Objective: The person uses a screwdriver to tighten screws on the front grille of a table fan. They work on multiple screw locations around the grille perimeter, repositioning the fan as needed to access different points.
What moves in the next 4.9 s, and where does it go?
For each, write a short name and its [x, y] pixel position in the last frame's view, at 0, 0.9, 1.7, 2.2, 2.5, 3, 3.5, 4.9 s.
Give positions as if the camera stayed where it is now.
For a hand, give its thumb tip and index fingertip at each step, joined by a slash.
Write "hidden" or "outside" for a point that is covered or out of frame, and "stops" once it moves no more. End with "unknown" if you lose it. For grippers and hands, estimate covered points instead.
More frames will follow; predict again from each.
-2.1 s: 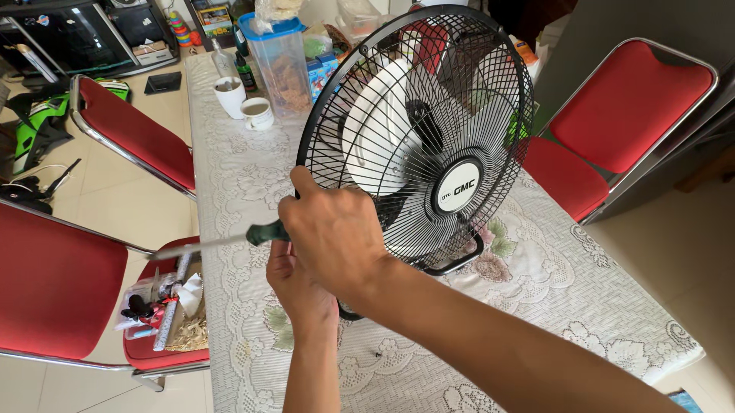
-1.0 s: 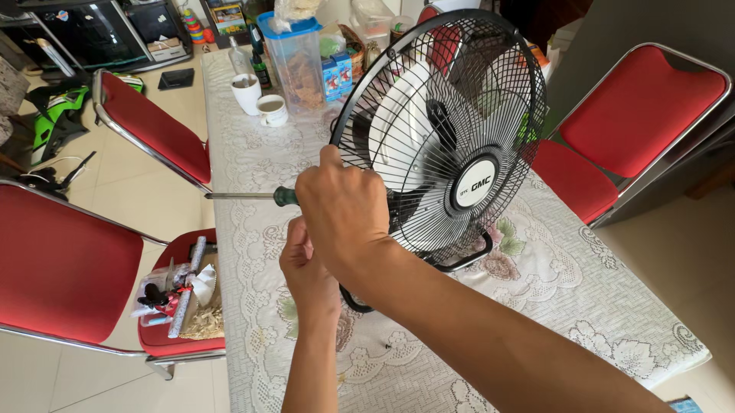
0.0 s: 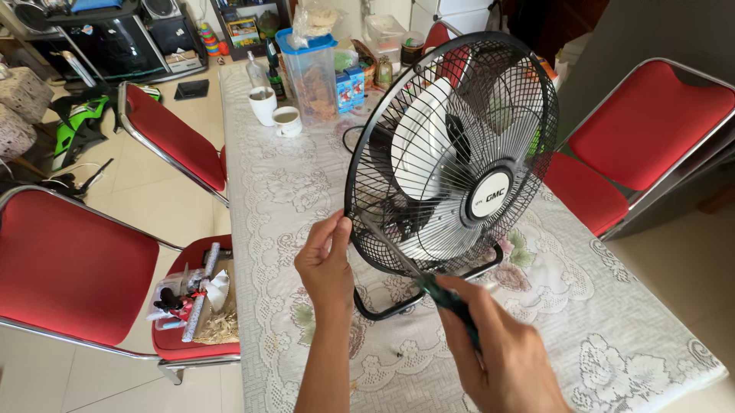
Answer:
green-handled screwdriver: [424, 280] [418, 276] [418, 270] [411, 263] [417, 269] [412, 269] [407, 283] [397, 345]
left hand: [346, 222]/[345, 213] [347, 220]/[346, 208] [346, 223]/[347, 218] [343, 225]/[344, 218] [343, 225]/[344, 221] [343, 226]/[344, 222] [346, 232]/[342, 224] [332, 297]/[332, 285]
right hand: [444, 309]/[446, 273] [438, 308]/[431, 267] [425, 296]/[426, 308] [451, 305]/[443, 290] [420, 266]/[422, 296] [420, 298]/[437, 288] [424, 294]/[433, 298] [393, 358]/[409, 361]

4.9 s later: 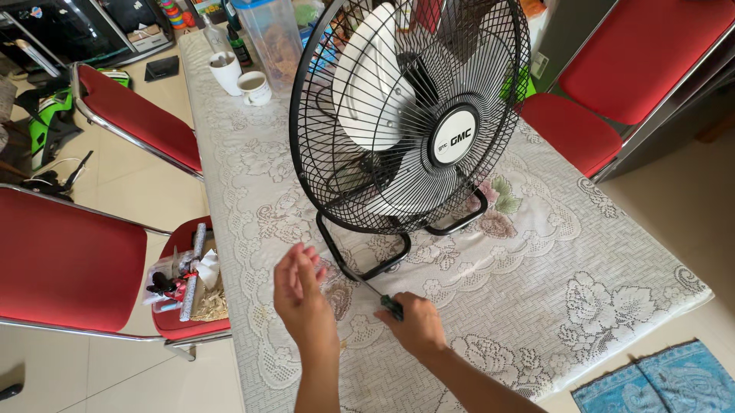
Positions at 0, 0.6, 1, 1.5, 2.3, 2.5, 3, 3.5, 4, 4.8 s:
green-handled screwdriver: [385, 301] [492, 253] [561, 118] [545, 92] [539, 94] [538, 92] [536, 91] [533, 91] [534, 92] [588, 147]
black GMC table fan: [416, 115] [416, 115] [416, 115] [427, 124] [425, 124] [427, 121] [443, 113] [437, 118] [443, 115] [432, 118]
left hand: [303, 258]/[304, 246] [417, 250]/[419, 245] [497, 153]/[483, 145] [504, 133]/[505, 119] [508, 130]/[507, 120] [508, 129]/[512, 116] [513, 124]/[520, 108] [512, 124]/[522, 113] [516, 120]/[529, 108] [512, 123]/[516, 126]
right hand: [381, 313]/[398, 314] [477, 264]/[475, 264] [542, 133]/[535, 139] [527, 110]/[522, 110] [519, 113]/[518, 110] [517, 112]/[517, 111] [517, 111]/[517, 112] [520, 114]/[519, 117] [523, 110]/[524, 117] [593, 165]/[594, 137]

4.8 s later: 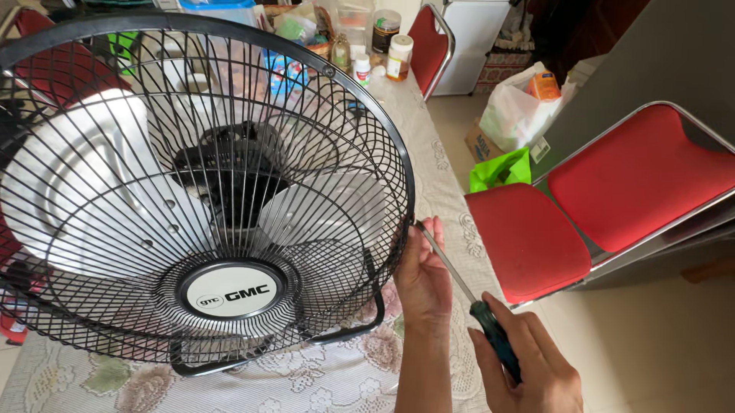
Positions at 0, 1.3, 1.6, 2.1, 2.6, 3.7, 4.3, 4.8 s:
green-handled screwdriver: [478, 307] [473, 309] [468, 305] [473, 308] [468, 303] [466, 291] [461, 299] [463, 301]
left hand: [413, 232]/[416, 238] [414, 236]/[415, 227] [411, 239]/[416, 229] [410, 235]/[427, 229] [409, 233]/[424, 223] [411, 230]/[426, 232] [410, 227]/[421, 221] [414, 235]/[423, 220]
right hand: [477, 335]/[488, 297] [516, 316]/[497, 307] [501, 344]/[493, 330] [496, 344]/[494, 341] [487, 360]/[510, 345] [500, 311]/[471, 326] [468, 332]/[477, 330] [477, 333]/[476, 348]

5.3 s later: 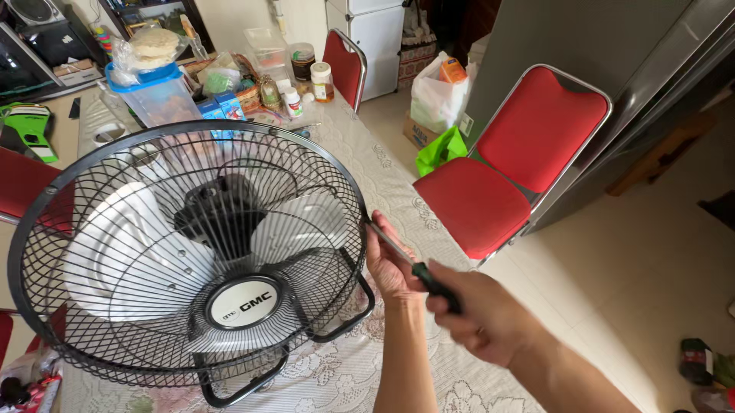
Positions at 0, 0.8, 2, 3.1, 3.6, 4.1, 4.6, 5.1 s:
green-handled screwdriver: [418, 268] [407, 264] [409, 266] [403, 260] [400, 258] [405, 262] [410, 265] [400, 269]
left hand: [366, 228]/[373, 217] [369, 226]/[376, 210] [370, 225]/[374, 207] [363, 228]/[364, 208] [364, 242]/[365, 220] [362, 250]/[369, 225] [357, 257]/[370, 227] [362, 254]/[376, 233]
right hand: [432, 271]/[420, 294] [413, 292]/[426, 271] [426, 277]/[414, 298] [419, 257]/[421, 274] [407, 267]/[413, 265] [402, 269]/[418, 277] [420, 257]/[415, 276] [404, 265]/[399, 268]

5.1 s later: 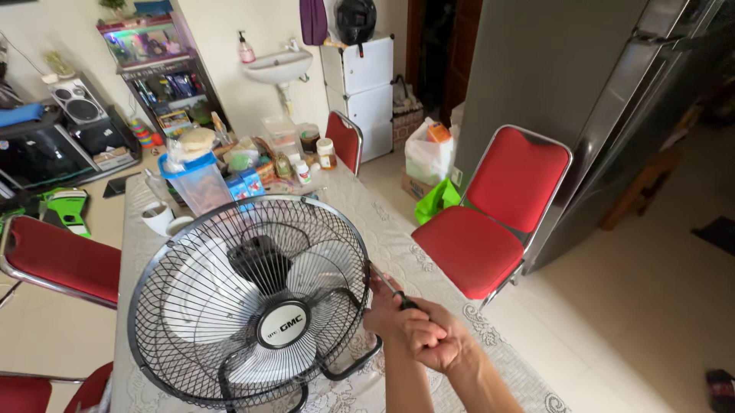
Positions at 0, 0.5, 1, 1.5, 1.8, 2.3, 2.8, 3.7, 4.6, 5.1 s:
green-handled screwdriver: [404, 301] [415, 289] [367, 248] [364, 242] [363, 241] [362, 240] [360, 238] [357, 219] [355, 227] [347, 228]
black GMC table fan: [258, 301] [261, 307] [261, 307] [271, 309] [269, 310] [268, 309] [269, 308] [271, 305] [269, 308] [265, 308]
left hand: [372, 294]/[384, 274] [373, 296]/[386, 290] [284, 199]/[283, 186] [296, 211]/[301, 204] [296, 210]/[300, 206] [296, 208]/[299, 203] [297, 208]/[298, 205] [298, 204]/[298, 203] [298, 199]/[293, 201] [297, 199]/[291, 201]
right hand: [408, 297]/[403, 300] [430, 282]/[409, 300] [373, 267]/[380, 249] [368, 257]/[372, 242] [368, 257]/[373, 241] [367, 256]/[372, 240] [366, 254]/[370, 237] [359, 220]/[363, 234] [361, 243]/[363, 239] [367, 241]/[362, 233]

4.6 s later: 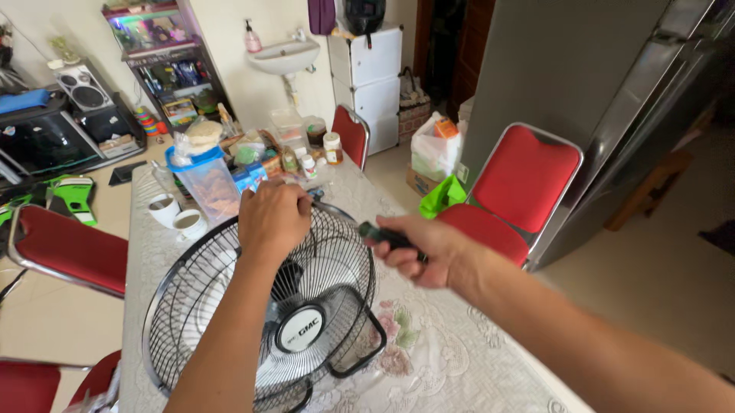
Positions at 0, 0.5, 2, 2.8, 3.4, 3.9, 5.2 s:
green-handled screwdriver: [366, 229] [359, 231] [371, 231] [364, 233] [371, 235] [367, 238] [214, 316]
black GMC table fan: [276, 307] [272, 307] [280, 304] [276, 301] [279, 302] [279, 306] [235, 311]
left hand: [308, 197]/[302, 199] [306, 197]/[300, 198] [308, 200]/[303, 199] [305, 200]/[300, 199] [309, 200]/[303, 201] [307, 201]/[309, 202] [167, 254]/[166, 244]
right hand: [372, 247]/[373, 241] [378, 245]/[374, 236] [375, 241]/[386, 236] [367, 256]/[378, 258] [362, 241]/[383, 247] [373, 229]/[362, 252] [221, 348]/[235, 320]

